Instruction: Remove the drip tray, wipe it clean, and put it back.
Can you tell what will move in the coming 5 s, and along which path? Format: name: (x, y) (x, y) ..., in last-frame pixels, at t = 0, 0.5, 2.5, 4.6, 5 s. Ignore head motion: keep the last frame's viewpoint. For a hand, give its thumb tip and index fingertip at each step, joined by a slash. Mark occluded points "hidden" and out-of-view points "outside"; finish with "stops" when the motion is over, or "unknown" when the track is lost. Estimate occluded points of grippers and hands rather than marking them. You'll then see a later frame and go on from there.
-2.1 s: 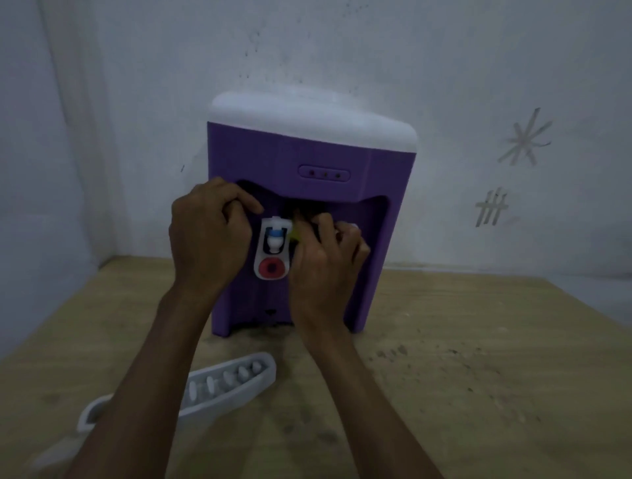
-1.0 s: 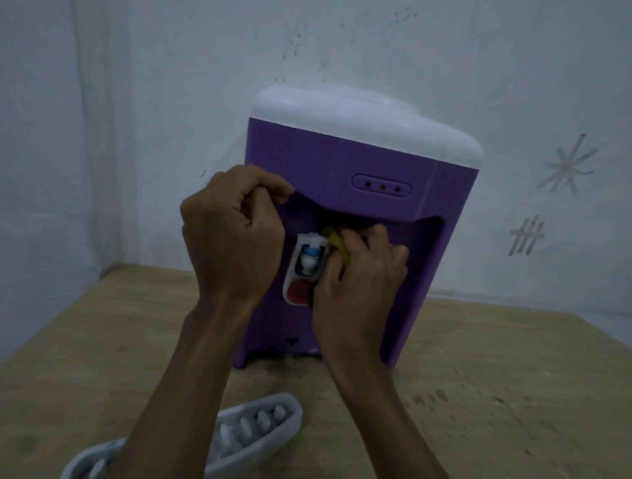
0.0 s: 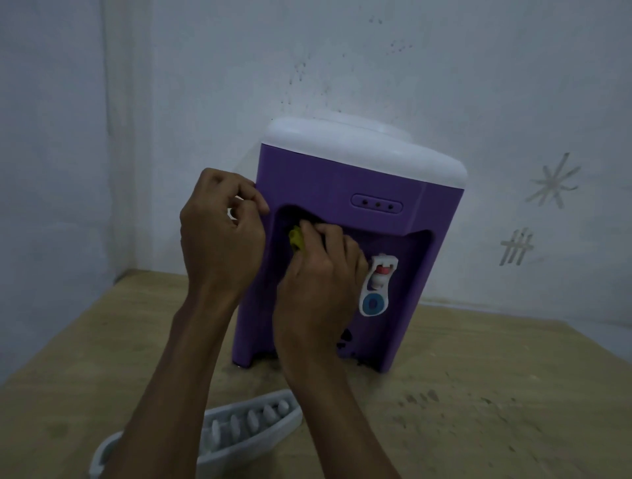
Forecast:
yellow cloth with black edging: (296, 237) (272, 238) hidden hidden (263, 323)
left hand: (238, 200)/(261, 205) (234, 198)/(258, 204) (227, 212)/(250, 214) (231, 208)/(252, 214) (230, 208)/(251, 214)
right hand: (304, 247)/(306, 226) (277, 240)/(281, 219) unknown

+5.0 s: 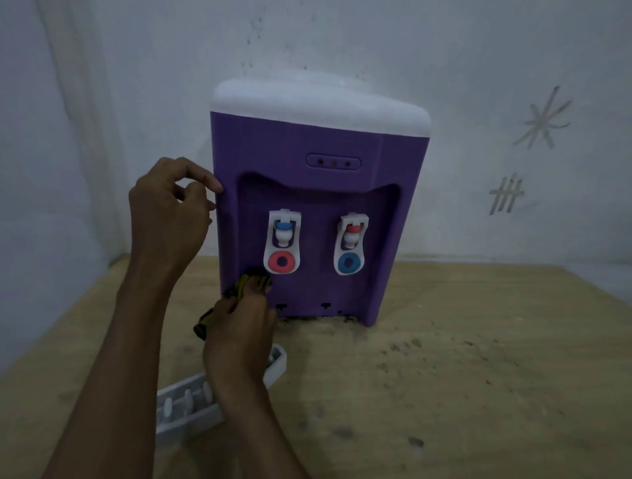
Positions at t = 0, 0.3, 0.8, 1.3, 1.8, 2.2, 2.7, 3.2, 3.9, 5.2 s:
yellow cloth with black edging: (243, 290) (225, 320) (254, 300) (266, 291) (299, 273) (307, 259) (311, 260) (323, 267) (335, 278) (324, 298)
left hand: (190, 182)/(213, 185) (190, 183)/(214, 186) (188, 180)/(210, 184) (179, 181)/(204, 183) (178, 183)/(201, 183) (178, 188)/(206, 191) (188, 183)/(209, 179) (197, 182)/(218, 176) (198, 184)/(222, 184) (196, 190)/(216, 190)
right hand: (233, 293)/(236, 283) (241, 301)/(237, 310) (225, 306)/(244, 290) (224, 302)/(287, 275) (243, 294)/(299, 257) (265, 290)/(297, 252) (284, 289)/(306, 248) (306, 285)/(330, 251) (316, 299)/(330, 263) (313, 297)/(358, 284)

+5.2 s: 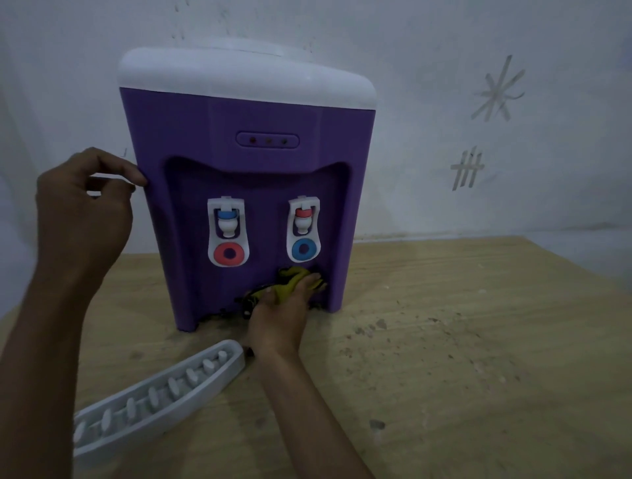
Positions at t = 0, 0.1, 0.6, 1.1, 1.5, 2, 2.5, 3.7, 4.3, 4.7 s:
yellow cloth with black edging: (283, 287) (280, 296) (258, 280) (224, 283) (231, 282) (254, 259) (255, 204) stops
left hand: (118, 181)/(142, 179) (120, 183)/(143, 179) (120, 181)/(144, 181) (121, 182)/(143, 183) (121, 185)/(141, 181) (117, 184)/(139, 182) (153, 155)/(160, 165) (208, 202)/(209, 203) (208, 203)/(210, 207) (207, 206)/(212, 202)
right hand: (271, 288)/(319, 271) (270, 300)/(315, 281) (243, 289)/(294, 257) (209, 305)/(263, 260) (223, 287)/(269, 253) (248, 273)/(257, 230) (288, 235)/(251, 191) (300, 235)/(272, 203) (307, 240)/(268, 209) (298, 238)/(269, 211)

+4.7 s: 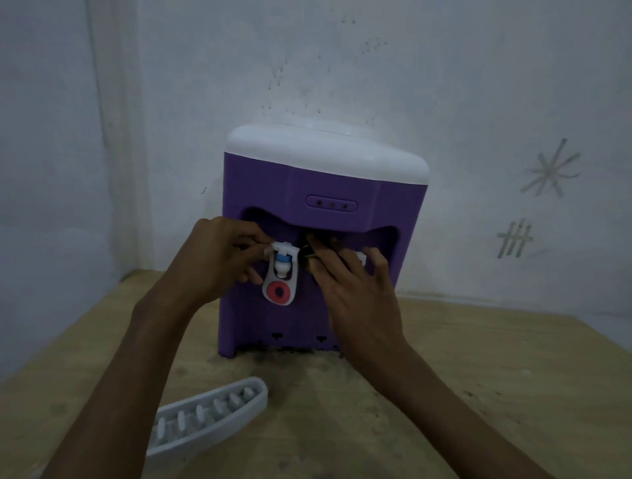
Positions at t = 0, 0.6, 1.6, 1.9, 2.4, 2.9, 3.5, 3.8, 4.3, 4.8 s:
yellow cloth with black edging: (308, 251) (303, 279) (297, 292) (288, 326) (334, 370) (335, 365) (340, 373) (342, 378) (357, 348) (367, 353)
left hand: (269, 249)/(273, 246) (270, 251)/(272, 245) (271, 250)/(274, 244) (266, 228)/(271, 227) (345, 317)/(323, 328) (330, 326)/(329, 327) (330, 307)/(341, 313) (345, 332)/(352, 333) (333, 300)/(333, 310) (347, 301)/(339, 312)
right hand: (344, 289)/(319, 260) (310, 334)/(308, 276) (303, 325)/(297, 284) (301, 351)/(291, 303) (343, 354)/(331, 335) (349, 337)/(341, 327) (358, 333)/(345, 331) (361, 330)/(341, 327) (407, 320)/(392, 338) (416, 320)/(398, 337)

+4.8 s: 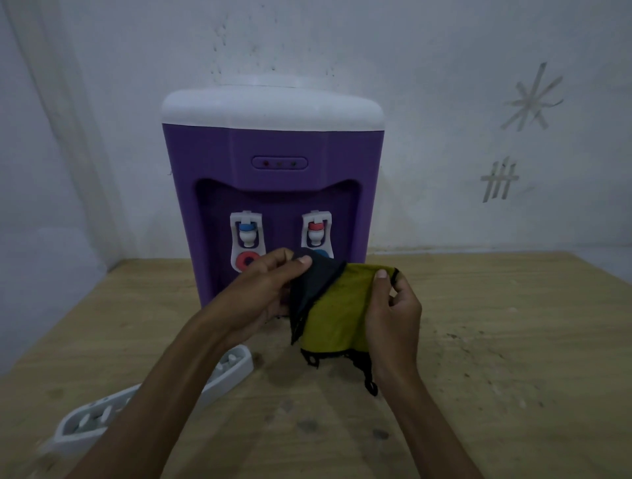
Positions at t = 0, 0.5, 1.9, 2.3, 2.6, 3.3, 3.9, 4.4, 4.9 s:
yellow cloth with black edging: (338, 308) (339, 310) (337, 286) (335, 290) (322, 297) (266, 218) (241, 214) (273, 253) (268, 296)
left hand: (311, 261)/(307, 273) (322, 270)/(301, 260) (327, 258)/(330, 244) (322, 258)/(321, 257) (275, 237)/(276, 242) (196, 196)/(203, 196) (228, 226)/(223, 241) (232, 226)/(231, 235) (232, 226)/(231, 231)
right hand: (385, 271)/(369, 290) (391, 263)/(385, 289) (355, 266)/(338, 265) (355, 266)/(326, 264) (336, 273)/(291, 276) (282, 225)/(282, 201) (254, 217)/(249, 194) (290, 247)/(288, 236) (294, 309)/(287, 287)

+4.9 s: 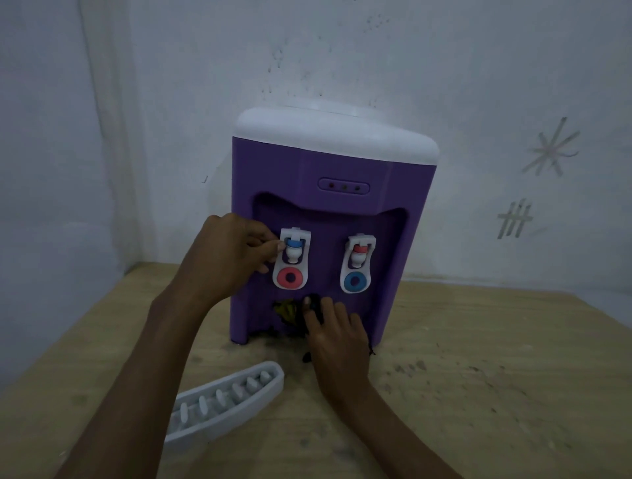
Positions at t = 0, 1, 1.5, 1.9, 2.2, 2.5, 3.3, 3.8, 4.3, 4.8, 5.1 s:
white slotted drip tray: (199, 409) (199, 409) (202, 413) (203, 407) (233, 389) (268, 365) (322, 338) (286, 335) (288, 334) (274, 323) (280, 318)
yellow cloth with black edging: (296, 313) (360, 342) (368, 347) (397, 346) (389, 342) (360, 353) (387, 345) (378, 366) (368, 337) (315, 329) (304, 333)
left hand: (280, 241)/(278, 246) (276, 256)/(267, 244) (244, 418)/(226, 367) (257, 403)/(236, 378) (296, 373)/(266, 357) (319, 348)/(292, 348) (322, 361)/(302, 326) (272, 333)/(255, 320) (270, 333)/(265, 319) (253, 321)/(259, 317) (255, 320)/(264, 317)
right hand: (321, 328)/(317, 306) (371, 324)/(360, 321) (368, 322)/(380, 343) (392, 300)/(369, 317) (390, 307)/(362, 317) (360, 313)/(354, 311) (377, 313)/(381, 311) (379, 333)/(370, 323) (367, 337)/(375, 303) (322, 363)/(320, 313) (307, 371)/(304, 319)

